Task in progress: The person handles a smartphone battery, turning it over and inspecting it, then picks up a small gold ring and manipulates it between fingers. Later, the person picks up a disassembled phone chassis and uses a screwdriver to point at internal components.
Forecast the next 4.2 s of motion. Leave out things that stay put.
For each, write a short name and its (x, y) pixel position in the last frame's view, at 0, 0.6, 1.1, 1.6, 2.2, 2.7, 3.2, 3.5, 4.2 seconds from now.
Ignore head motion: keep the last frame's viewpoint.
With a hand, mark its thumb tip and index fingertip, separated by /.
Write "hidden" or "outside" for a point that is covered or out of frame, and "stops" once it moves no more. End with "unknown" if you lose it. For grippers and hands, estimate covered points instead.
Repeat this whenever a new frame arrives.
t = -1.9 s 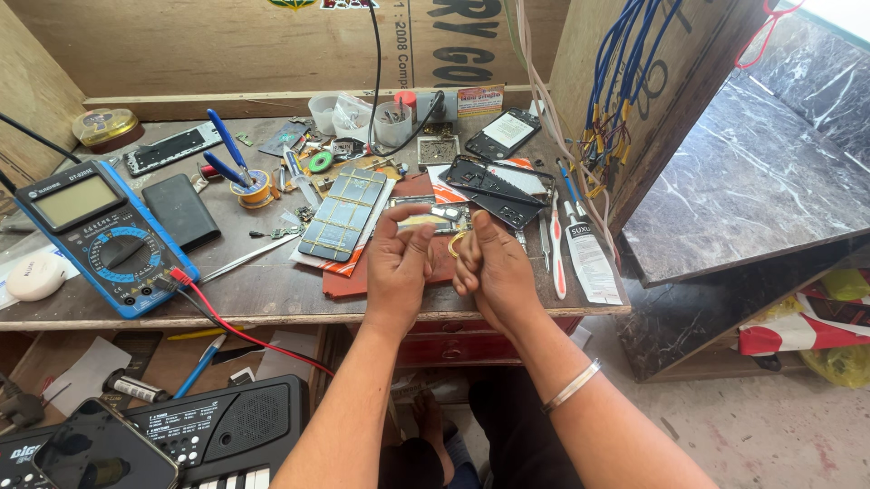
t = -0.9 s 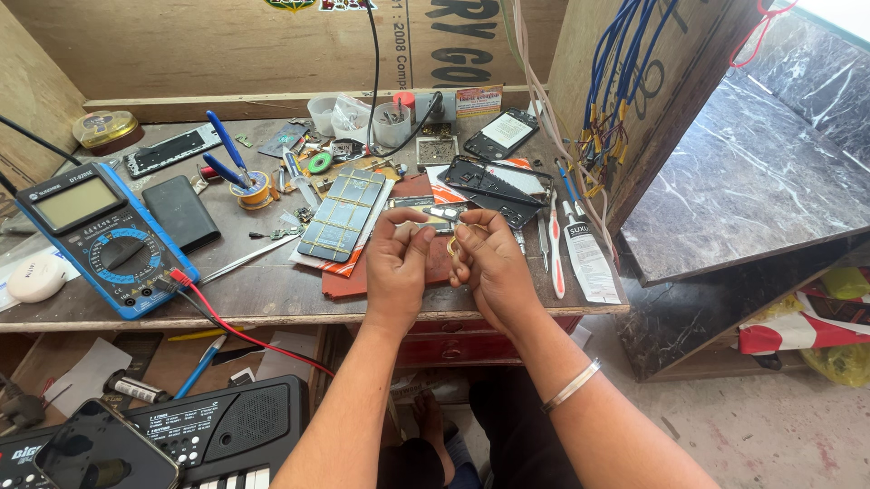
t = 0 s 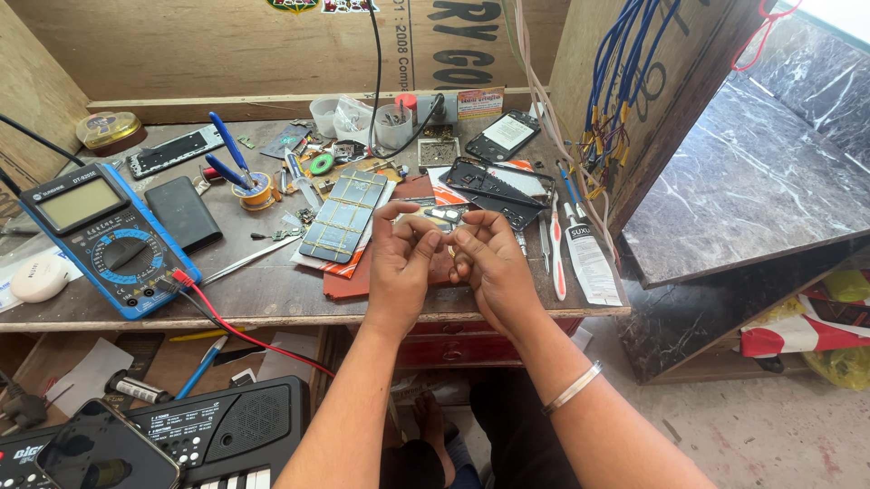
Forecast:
left hand: (438, 235)/(419, 208) (427, 232)/(409, 200) (430, 234)/(410, 201) (421, 227)/(420, 210) (432, 233)/(401, 192) (441, 237)/(419, 212) (441, 242)/(412, 221) (443, 239)/(411, 217) (448, 244)/(424, 209)

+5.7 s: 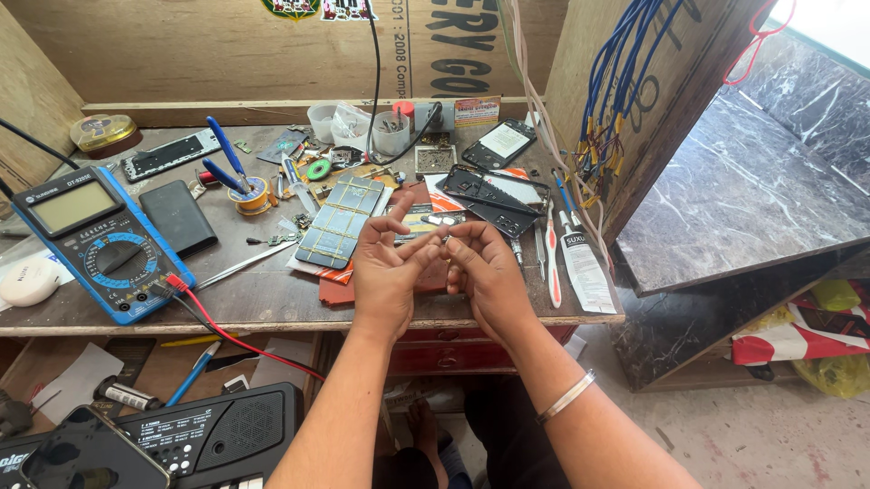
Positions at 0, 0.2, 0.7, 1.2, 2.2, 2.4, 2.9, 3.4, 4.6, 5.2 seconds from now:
left hand: (434, 250)/(406, 230) (440, 249)/(413, 233) (432, 250)/(399, 227) (430, 253)/(397, 228) (435, 251)/(399, 252) (431, 248)/(398, 245) (435, 250)/(400, 243) (436, 247)/(398, 242) (440, 280)/(430, 249) (410, 253)/(403, 229)
right hand: (456, 245)/(454, 234) (458, 239)/(454, 233) (447, 249)/(449, 242) (445, 249)/(446, 249) (457, 243)/(453, 239) (455, 243)/(452, 233) (457, 244)/(455, 237) (460, 243)/(456, 237) (451, 250)/(459, 258) (435, 262)/(443, 245)

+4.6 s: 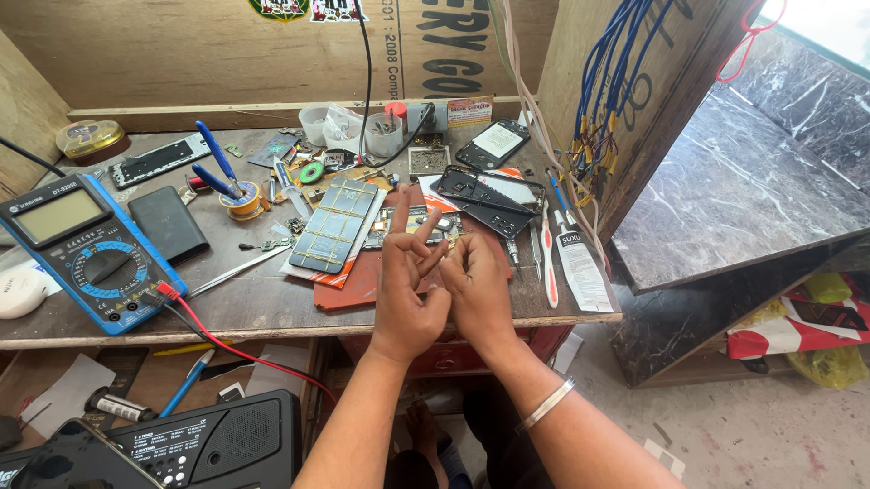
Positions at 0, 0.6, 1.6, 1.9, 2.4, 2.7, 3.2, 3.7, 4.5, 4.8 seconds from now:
left hand: (436, 281)/(425, 251) (405, 255)/(398, 232) (374, 240)/(372, 208) (381, 242)/(377, 210) (411, 255)/(398, 212) (425, 264)/(408, 215) (435, 274)/(416, 221) (417, 259)/(406, 218) (442, 264)/(435, 227) (460, 281)/(446, 238)
right hand: (447, 251)/(455, 259) (431, 264)/(439, 246) (442, 261)/(444, 291) (452, 235)/(459, 221) (449, 234)/(451, 228) (448, 240)/(456, 237) (448, 245)/(457, 242) (456, 256)/(464, 259) (461, 234)/(463, 228) (463, 239)/(470, 241)

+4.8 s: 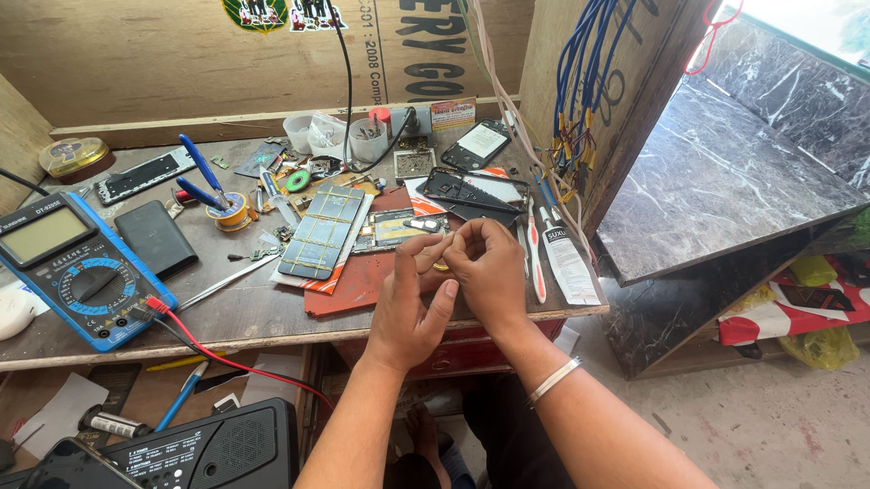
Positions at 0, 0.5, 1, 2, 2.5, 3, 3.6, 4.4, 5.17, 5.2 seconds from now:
left hand: (450, 281)/(435, 239) (355, 237)/(371, 212) (341, 247)/(359, 204) (341, 252)/(398, 218) (340, 253)/(393, 221) (340, 251)/(388, 224) (343, 253)/(393, 224) (355, 253)/(404, 223) (397, 248)/(402, 216) (399, 247)/(402, 215)
right hand: (452, 240)/(459, 241) (428, 260)/(445, 267) (422, 263)/(411, 232) (446, 236)/(429, 235) (442, 241)/(426, 239) (449, 242)/(428, 238) (448, 237)/(433, 246) (470, 221)/(454, 246) (450, 241)/(452, 241) (450, 241)/(453, 242)

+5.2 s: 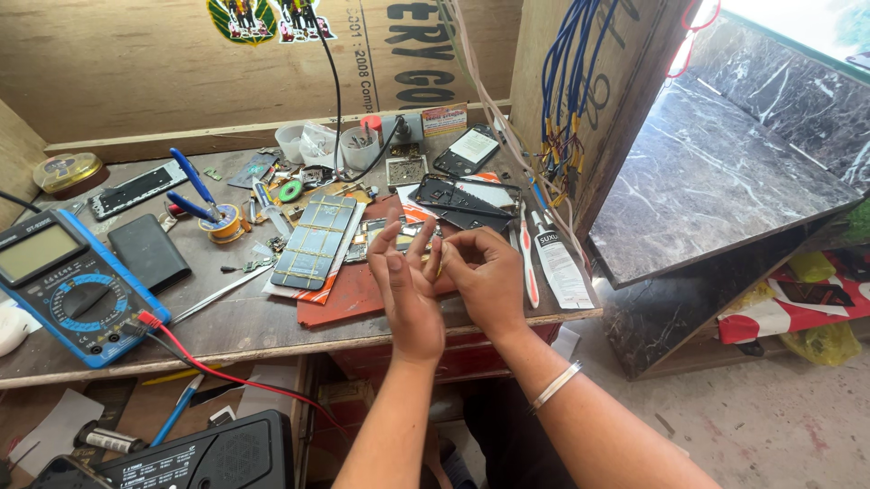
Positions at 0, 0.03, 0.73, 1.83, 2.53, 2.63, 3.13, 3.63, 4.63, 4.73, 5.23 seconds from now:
left hand: (389, 256)/(395, 223) (391, 255)/(395, 222) (340, 252)/(369, 222) (396, 264)/(382, 223) (367, 265)/(382, 222) (355, 265)/(374, 221) (347, 265)/(368, 220) (394, 264)/(401, 224) (389, 269)/(400, 225) (386, 265)/(399, 225) (344, 259)/(367, 220)
right hand: (444, 247)/(446, 247) (444, 247)/(447, 247) (454, 258)/(457, 266) (427, 259)/(430, 255) (436, 263)/(451, 268) (438, 268)/(452, 269) (430, 268)/(437, 252) (430, 259)/(434, 257) (446, 267)/(456, 272) (458, 265)/(461, 274) (433, 253)/(450, 217)

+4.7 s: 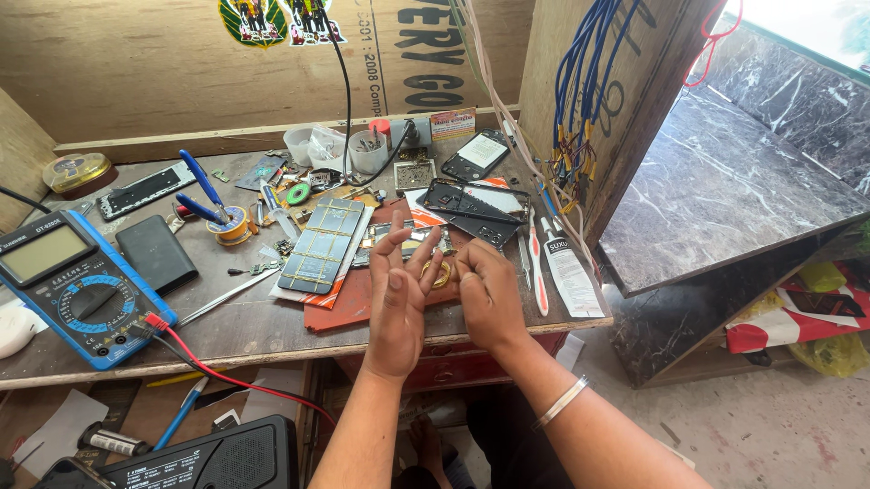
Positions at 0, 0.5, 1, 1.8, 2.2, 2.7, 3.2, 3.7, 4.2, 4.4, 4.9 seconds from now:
left hand: (394, 270)/(407, 229) (352, 264)/(374, 224) (344, 265)/(398, 221) (401, 267)/(417, 227) (378, 266)/(395, 220) (373, 265)/(389, 221) (358, 262)/(380, 222) (361, 261)/(384, 222) (406, 275)/(399, 225) (411, 278)/(404, 228) (400, 277)/(410, 221)
right hand: (465, 270)/(468, 279) (440, 258)/(458, 222) (439, 258)/(440, 262) (443, 257)/(442, 249) (442, 259)/(444, 250) (442, 265)/(447, 256) (437, 268)/(441, 256) (469, 246)/(481, 231) (433, 265)/(439, 257) (461, 245)/(465, 240) (456, 244)/(453, 245)

